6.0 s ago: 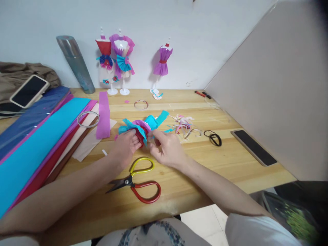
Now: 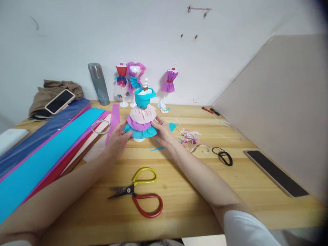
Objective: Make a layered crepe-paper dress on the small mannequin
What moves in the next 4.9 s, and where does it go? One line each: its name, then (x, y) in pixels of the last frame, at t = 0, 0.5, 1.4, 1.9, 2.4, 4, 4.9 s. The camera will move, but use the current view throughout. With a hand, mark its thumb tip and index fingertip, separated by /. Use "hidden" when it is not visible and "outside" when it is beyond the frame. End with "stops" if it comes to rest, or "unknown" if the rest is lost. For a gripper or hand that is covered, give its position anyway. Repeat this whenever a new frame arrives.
small mannequin in a tiered teal, pink and purple paper dress: (142, 115) (141, 114) (142, 114) (141, 114) (142, 115) hidden (139, 129)
left hand: (136, 131)/(133, 120) (134, 130)/(131, 122) (132, 129)/(131, 121) (128, 127)/(129, 123) (130, 129)/(130, 124) unknown
right hand: (149, 122)/(149, 113) (154, 127)/(149, 113) (156, 124)/(153, 115) (154, 124)/(151, 117) (159, 118)/(156, 114) (180, 111)/(183, 111) (151, 146)/(151, 148)

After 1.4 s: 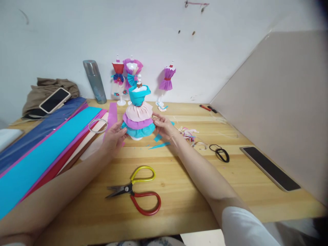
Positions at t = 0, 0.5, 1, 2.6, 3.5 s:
small mannequin in a tiered teal, pink and purple paper dress: (139, 113) (139, 113) (139, 113) hidden (136, 127)
right hand: (153, 122)/(150, 113) (152, 122)/(149, 115) (156, 117)/(154, 112) (178, 109)/(181, 108) (149, 145)/(149, 146)

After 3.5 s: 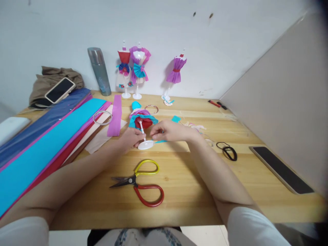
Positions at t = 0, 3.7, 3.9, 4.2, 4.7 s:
small mannequin in a tiered teal, pink and purple paper dress: (141, 120) hidden (148, 102) (149, 101) (147, 120)
right hand: (154, 139)/(153, 140) (165, 114)/(163, 102) (155, 120)/(151, 94) (161, 111)/(154, 90) (169, 116)/(159, 112)

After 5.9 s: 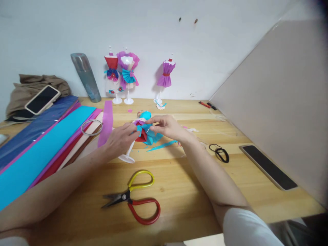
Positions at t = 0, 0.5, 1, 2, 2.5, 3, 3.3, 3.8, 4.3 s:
left hand: (133, 135)/(134, 138) (136, 126)/(142, 139) (131, 126)/(137, 133) (148, 136)/(149, 137) (145, 138)/(146, 137) stops
right hand: (148, 128)/(143, 127) (145, 128)/(142, 132) (155, 129)/(154, 132) (160, 134)/(158, 137) (152, 131)/(151, 135) stops

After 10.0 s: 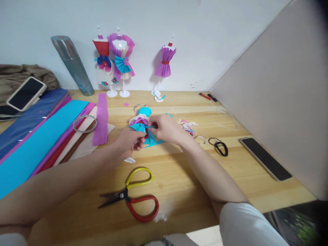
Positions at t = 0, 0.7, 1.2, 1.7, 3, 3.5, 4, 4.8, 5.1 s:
small mannequin in a tiered teal, pink and purple paper dress: (140, 125) (140, 125) (140, 125) (140, 126) (140, 125) (141, 126) (141, 127) (143, 113) (144, 94)
left hand: (145, 135)/(144, 136) (145, 136)/(145, 137) (145, 137)/(145, 138) (142, 134)/(142, 136) (143, 129)/(145, 134) (145, 130)/(149, 137) (138, 135)/(128, 146) (143, 137)/(137, 143) (146, 126)/(142, 132)
right hand: (153, 129)/(150, 130) (148, 134)/(147, 135) (151, 131)/(151, 137) (152, 130)/(147, 133) (153, 129)/(150, 135) (152, 126)/(159, 132) (153, 128)/(160, 133) (160, 130)/(153, 115) (152, 119)/(149, 103)

